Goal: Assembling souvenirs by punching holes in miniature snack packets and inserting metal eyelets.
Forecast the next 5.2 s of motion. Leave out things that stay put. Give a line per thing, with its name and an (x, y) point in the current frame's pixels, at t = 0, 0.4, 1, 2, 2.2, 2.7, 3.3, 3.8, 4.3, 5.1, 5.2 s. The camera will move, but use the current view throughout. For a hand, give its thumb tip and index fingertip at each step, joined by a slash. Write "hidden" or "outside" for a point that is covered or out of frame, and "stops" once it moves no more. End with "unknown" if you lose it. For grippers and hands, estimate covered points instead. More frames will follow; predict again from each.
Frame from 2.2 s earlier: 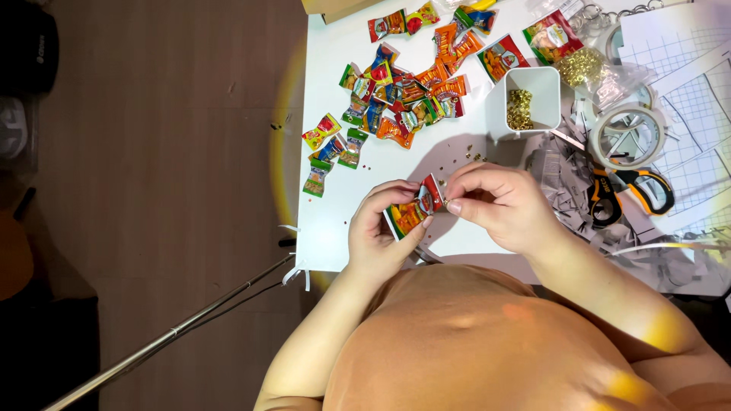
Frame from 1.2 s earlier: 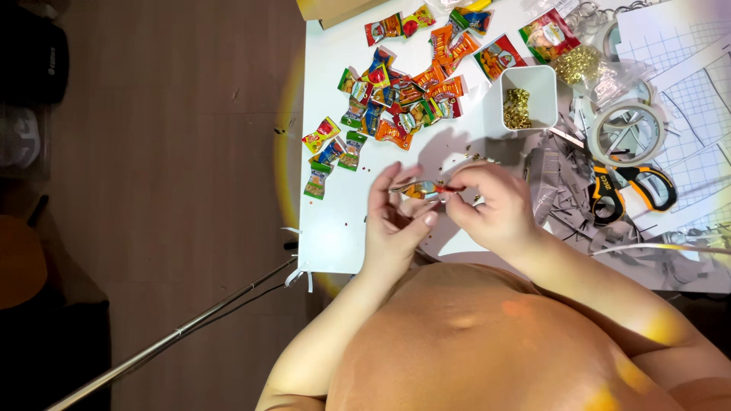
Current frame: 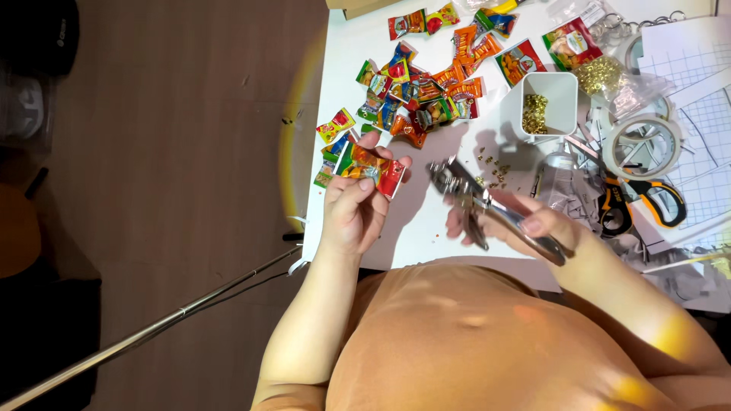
red and green mini snack packet: (371, 169) (385, 176) (394, 178) (394, 170) (383, 178) (384, 195) (404, 156) (396, 174) (354, 170) (421, 194) (425, 197)
silver eyelet punch pliers: (475, 201) (459, 229) (459, 226) (463, 224) (443, 220) (435, 221) (445, 209) (454, 220) (412, 215) (418, 248) (418, 248)
small gold eyelet: (399, 176) (412, 182) hidden hidden hidden hidden hidden hidden (384, 169) (446, 190) hidden
left hand: (371, 184)/(374, 139) (388, 191)/(392, 141) (400, 196)/(408, 145) (391, 184)/(411, 130) (474, 255)/(475, 198) (481, 254)/(458, 173) (473, 246)/(463, 206) (408, 192)/(405, 151) (355, 180)/(360, 146) (429, 212)/(425, 173) (435, 213)/(431, 174)
right hand: (528, 230)/(454, 207) (522, 275)/(436, 242) (523, 268)/(438, 243) (495, 270)/(448, 248) (457, 271)/(445, 200) (439, 257)/(431, 219) (446, 264)/(442, 245) (494, 262)/(422, 246) (419, 252)/(422, 187) (459, 184)/(457, 179) (457, 185)/(453, 182)

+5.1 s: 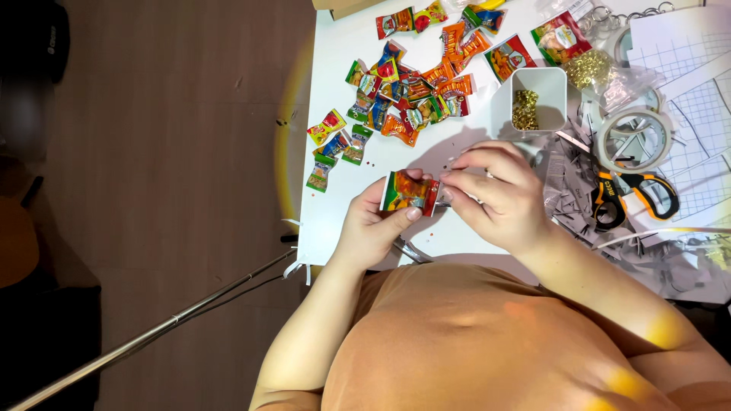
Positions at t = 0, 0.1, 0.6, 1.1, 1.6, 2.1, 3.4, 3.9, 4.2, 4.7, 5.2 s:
red and green mini snack packet: (411, 194) (415, 197) (422, 203) (422, 206) (410, 208) (393, 130) (397, 111) stops
red and green mini snack packet: (395, 23) (395, 23) (395, 23) (395, 23) (395, 23) (395, 23) (395, 23) (395, 23) (405, 33) (416, 28) (440, 179)
left hand: (419, 212)/(414, 173) (425, 213)/(420, 174) (431, 218)/(428, 182) (433, 221)/(428, 187) (421, 221)/(413, 190) (392, 152)/(377, 133) (395, 62)/(379, 56) (381, 40)/(395, 7) (400, 41)/(389, 34) (415, 24)/(404, 23) (441, 181)/(431, 173)
right hand: (447, 183)/(444, 178) (445, 184)/(441, 182) (452, 186)/(453, 192) (454, 185)/(456, 189) (470, 177)/(475, 184) (458, 214)/(457, 213) (466, 187)/(467, 189) (454, 199)/(454, 198) (455, 208)/(454, 203) (467, 196)/(462, 194) (444, 197)/(444, 197)

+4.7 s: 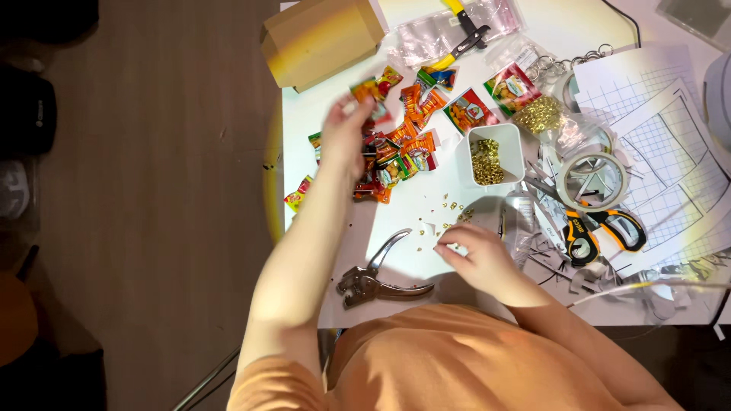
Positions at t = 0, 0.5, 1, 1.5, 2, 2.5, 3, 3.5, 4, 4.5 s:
red and green mini snack packet: (371, 103) (411, 242) (397, 268) (399, 281) (384, 293) (395, 323) (404, 318) (406, 315) (399, 297) (385, 289)
left hand: (370, 99)/(361, 95) (413, 244)/(403, 234) (405, 282)/(400, 278) (402, 294)/(400, 292) (391, 315)/(384, 311) (403, 347)/(404, 301) (410, 340)/(410, 298) (412, 338)/(423, 296) (405, 322)/(415, 284) (389, 310)/(396, 269)
right hand: (443, 250)/(438, 247) (419, 255)/(419, 255) (411, 281)/(408, 292) (409, 290)/(409, 296) (400, 297)/(398, 301) (416, 323)/(414, 319) (427, 306)/(427, 312) (427, 318)/(435, 326) (423, 301)/(424, 304) (421, 293)/(400, 296)

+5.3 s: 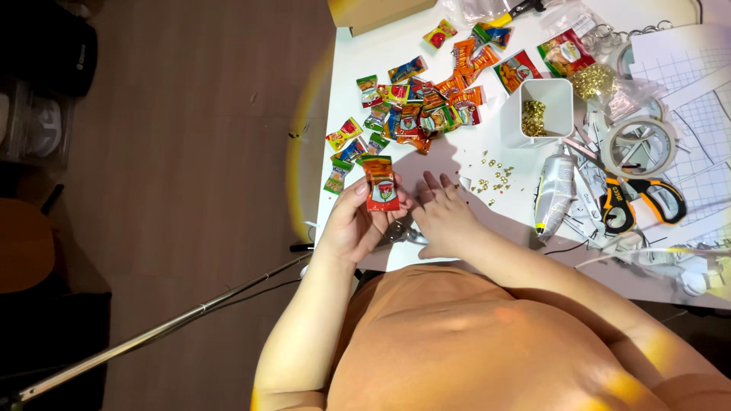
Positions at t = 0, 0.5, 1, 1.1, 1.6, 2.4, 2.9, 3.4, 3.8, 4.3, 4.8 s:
red and green mini snack packet: (380, 183) (359, 148) (432, 159) (434, 161) (443, 169) (444, 169) (426, 169) (375, 162) (369, 179) (372, 184) (385, 196)
silver eyelet punch pliers: (409, 232) (465, 208) (476, 213) (473, 212) (463, 211) (455, 213) (450, 214) (430, 228) (421, 219) stops
small gold eyelet: hidden hidden hidden hidden hidden hidden hidden hidden hidden (493, 162) (478, 161)
left hand: (367, 186)/(398, 178) (340, 146)/(381, 151) (410, 143)/(449, 169) (420, 148)/(450, 177) (429, 162)/(443, 193) (429, 164)/(448, 198) (415, 165)/(438, 190) (365, 176)/(394, 144) (372, 196)/(379, 159) (376, 198)/(375, 164) (392, 213)/(388, 177)
right hand: (422, 258)/(410, 199) (538, 234)/(434, 216) (542, 271)/(441, 225) (540, 273)/(440, 224) (547, 259)/(443, 233) (535, 279)/(448, 245) (522, 282)/(444, 253) (454, 272)/(441, 212) (426, 254)/(420, 208) (494, 167)/(494, 161) (481, 163)/(481, 158)

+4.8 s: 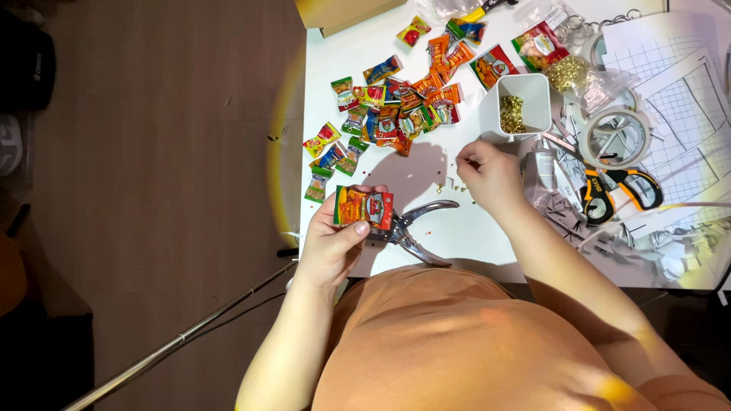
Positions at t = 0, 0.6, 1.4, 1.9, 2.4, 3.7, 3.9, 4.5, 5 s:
red and green mini snack packet: (364, 208) (388, 218) (404, 232) (393, 228) (386, 197) (329, 183) (343, 177) (357, 184) (369, 194)
silver eyelet punch pliers: (401, 228) (401, 228) (401, 228) (401, 228) (401, 228) (415, 229) (410, 248) stops
small gold eyelet: (458, 160) (435, 198) (425, 216) (421, 223) hidden (355, 180) (372, 178) hidden hidden
left hand: (372, 225)/(367, 188) (397, 238)/(391, 200) (412, 249)/(409, 211) (395, 248)/(396, 208) (396, 205)/(388, 195) (329, 192)/(331, 162) (341, 187)/(346, 156) (358, 198)/(364, 164) (368, 209)/(382, 176)
right hand: (461, 162)/(461, 157) (437, 208)/(440, 194) (427, 221)/(429, 211) (426, 219)/(420, 210) (407, 214)/(404, 207) (471, 253)/(407, 237) (493, 261)/(400, 266) (488, 273)/(398, 258) (491, 274)/(405, 268)

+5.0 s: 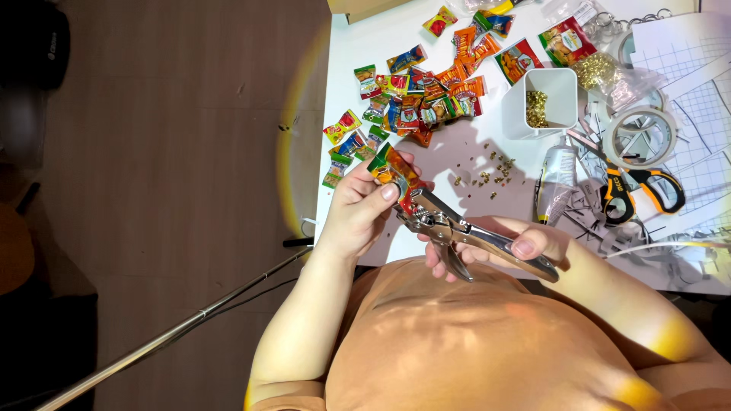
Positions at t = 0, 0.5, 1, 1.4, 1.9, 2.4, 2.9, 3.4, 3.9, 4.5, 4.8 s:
red and green mini snack packet: (399, 176) (400, 177) (402, 176) (417, 149) (416, 139) (416, 141) (428, 134) (438, 154) (460, 162) (443, 146) (424, 161)
silver eyelet punch pliers: (452, 227) (454, 232) (453, 234) (458, 219) (452, 219) (450, 221) (457, 212) (445, 216) (450, 223) (443, 211) (441, 231)
left hand: (398, 190)/(411, 159) (398, 190)/(411, 160) (398, 187)/(416, 158) (426, 205)/(398, 178) (413, 180)/(404, 172) (409, 179)/(406, 175) (433, 202)/(422, 171) (484, 241)/(440, 185) (487, 266)/(479, 206) (476, 258)/(476, 211) (408, 179)/(430, 159)
right hand: (524, 256)/(432, 251) (529, 261)/(436, 259) (529, 265)/(449, 270) (509, 260)/(450, 248) (477, 262)/(444, 243) (472, 262)/(440, 247) (485, 256)/(444, 238) (442, 287)/(427, 236) (441, 257)/(431, 229) (449, 257)/(426, 218) (456, 287)/(437, 251)

